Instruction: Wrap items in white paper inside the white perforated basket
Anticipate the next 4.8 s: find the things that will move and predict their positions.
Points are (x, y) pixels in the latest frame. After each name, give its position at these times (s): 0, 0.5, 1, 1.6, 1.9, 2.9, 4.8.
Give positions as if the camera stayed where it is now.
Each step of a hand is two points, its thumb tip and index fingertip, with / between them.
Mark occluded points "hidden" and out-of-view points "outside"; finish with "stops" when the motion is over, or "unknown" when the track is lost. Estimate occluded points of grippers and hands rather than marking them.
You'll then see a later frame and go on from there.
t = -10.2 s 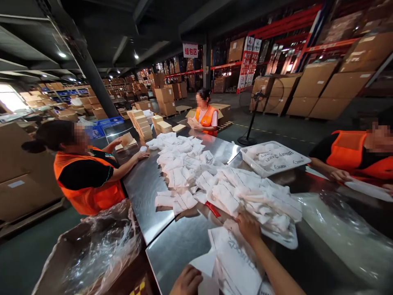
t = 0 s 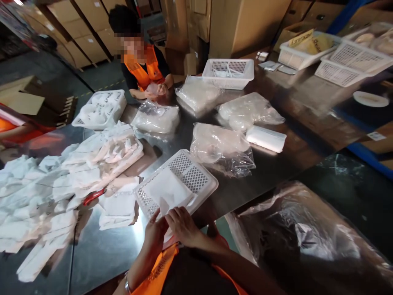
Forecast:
white paper sleeve: (168, 193) (168, 197) (168, 201) (170, 194) (172, 197) (166, 186) hidden
right hand: (169, 220)/(167, 220) (356, 217)/(327, 201) (265, 227)/(262, 222) (186, 196)/(178, 198) (188, 195)/(180, 199) unknown

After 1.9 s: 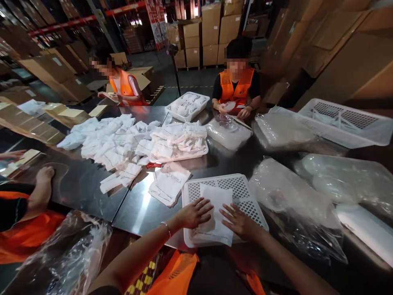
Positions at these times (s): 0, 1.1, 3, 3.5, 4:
white paper sleeve: (214, 213) (218, 201) hidden hidden hidden
left hand: (204, 222)/(210, 217) (201, 205)/(202, 214) unknown

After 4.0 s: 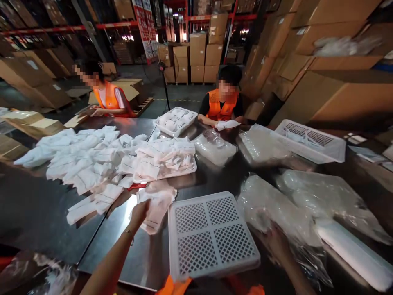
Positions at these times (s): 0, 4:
white paper sleeve: (157, 202) (201, 215)
left hand: (146, 207)/(151, 205) (196, 239)/(204, 230)

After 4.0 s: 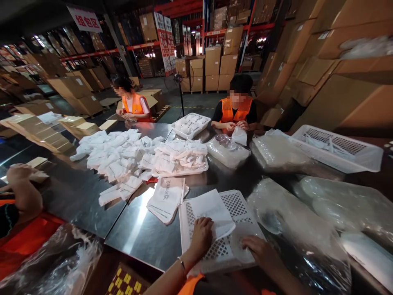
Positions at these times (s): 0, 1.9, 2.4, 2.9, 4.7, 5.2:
white paper sleeve: (212, 214) (204, 208) (226, 214) (223, 218) (225, 229) (225, 231)
left hand: (207, 231)/(214, 224) (213, 218)/(218, 210) (219, 231)/(224, 226) (214, 234)/(209, 237) (207, 222)/(211, 209) (237, 230)/(241, 211)

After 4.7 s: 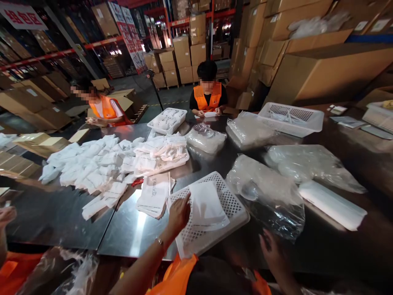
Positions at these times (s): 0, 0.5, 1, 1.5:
white paper sleeve: (207, 206) (210, 208) (208, 205) (207, 195)
left hand: (191, 203)/(194, 192) (220, 204)/(221, 188) (199, 217)/(206, 215) (191, 192)/(193, 202)
right hand: (253, 229)/(246, 223) (236, 220)/(227, 217) (223, 213)/(219, 216) (220, 197)/(219, 200)

